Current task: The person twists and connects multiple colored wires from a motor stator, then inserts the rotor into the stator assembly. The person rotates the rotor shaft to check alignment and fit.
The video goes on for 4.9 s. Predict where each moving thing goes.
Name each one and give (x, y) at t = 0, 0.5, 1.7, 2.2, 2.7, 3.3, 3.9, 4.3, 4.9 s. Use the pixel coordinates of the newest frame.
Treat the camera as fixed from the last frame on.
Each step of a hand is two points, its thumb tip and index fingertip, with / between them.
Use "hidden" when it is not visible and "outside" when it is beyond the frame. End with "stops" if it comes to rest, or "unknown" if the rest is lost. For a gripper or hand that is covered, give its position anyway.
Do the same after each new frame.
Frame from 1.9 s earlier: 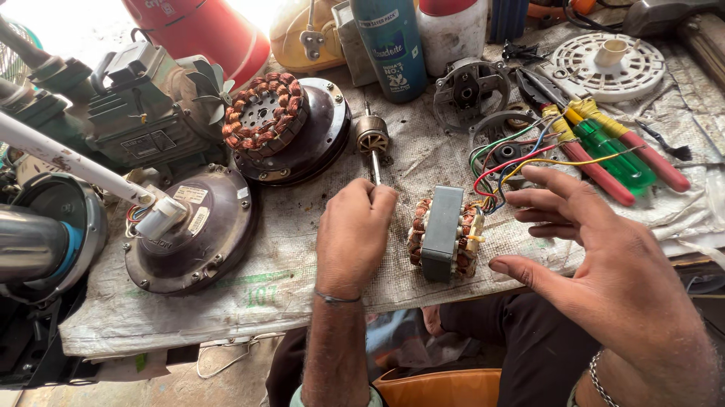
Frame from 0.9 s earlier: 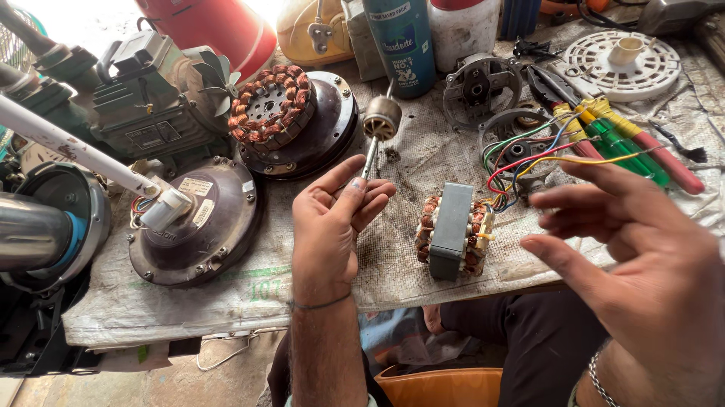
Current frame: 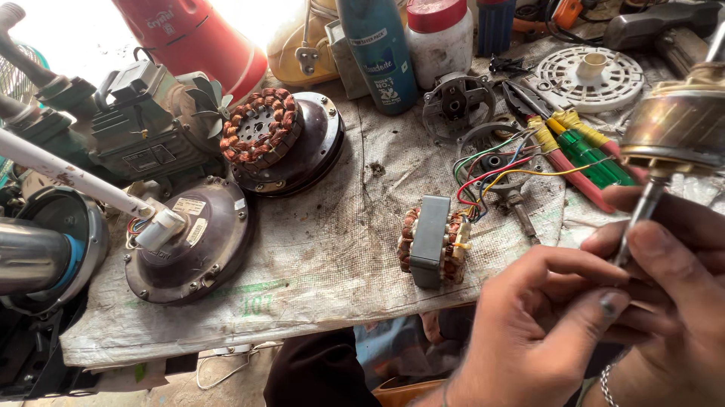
metal rotor with long shaft: (677, 130) (677, 162) (502, 219) (477, 217) (463, 217) (448, 220) (451, 221) (428, 224) (428, 221)
grey stator with copper coils and colored wires: (433, 241) (432, 240) (417, 220) (419, 219) (416, 218) (418, 218) (420, 221) stops
left hand: (617, 298)/(607, 266) (454, 300)/(433, 170) (444, 269)/(417, 169) (451, 266)/(416, 170) (452, 265)/(415, 170) (451, 266)/(410, 168) (381, 247)/(389, 191) (366, 233)/(379, 206) (369, 231)/(371, 219)
right hand: (654, 229)/(623, 201) (705, 208)/(703, 199) (564, 221)/(565, 200) (534, 221)/(531, 195) (520, 225)/(512, 198) (498, 226)/(491, 205) (502, 228)/(494, 203) (489, 238)/(486, 206) (542, 226)/(543, 205)

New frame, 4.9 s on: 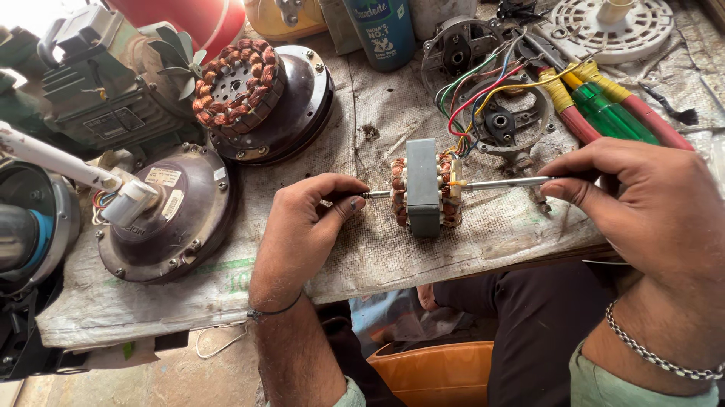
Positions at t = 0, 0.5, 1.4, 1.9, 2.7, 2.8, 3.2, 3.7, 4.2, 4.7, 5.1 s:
left hand: (362, 201)/(365, 187) (360, 197)/(364, 187) (350, 205)/(354, 192) (351, 203)/(355, 188) (386, 213)/(394, 171) (389, 211)/(397, 173) (403, 239)/(391, 153) (418, 238)/(400, 163) (422, 237)/(399, 165) (412, 234)/(394, 154) (358, 216)/(358, 196)
right hand: (546, 192)/(548, 169) (548, 197)/(550, 179) (542, 197)/(545, 174) (535, 195)/(542, 177) (467, 217)/(457, 181) (469, 216)/(460, 178) (466, 227)/(470, 179) (536, 176)/(554, 132) (552, 173)/(586, 140) (542, 164)/(546, 127) (557, 156)/(554, 139)

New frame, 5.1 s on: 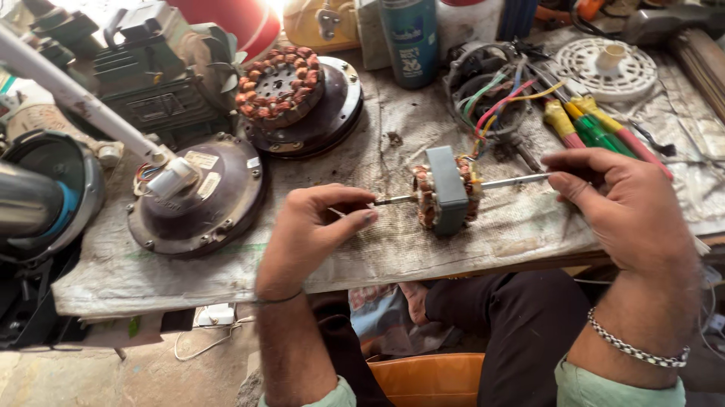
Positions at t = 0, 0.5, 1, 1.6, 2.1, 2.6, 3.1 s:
left hand: (372, 216)/(373, 198) (382, 204)/(381, 198) (402, 200)/(405, 183) (409, 198)/(411, 181) (411, 196)/(414, 178) (396, 197)/(395, 186) (391, 199)/(390, 193)
right hand: (554, 179)/(552, 164) (552, 174)/(546, 173) (545, 171)/(535, 163) (482, 193)/(480, 169) (483, 191)/(476, 166) (521, 180)/(516, 158) (531, 174)/(526, 158)

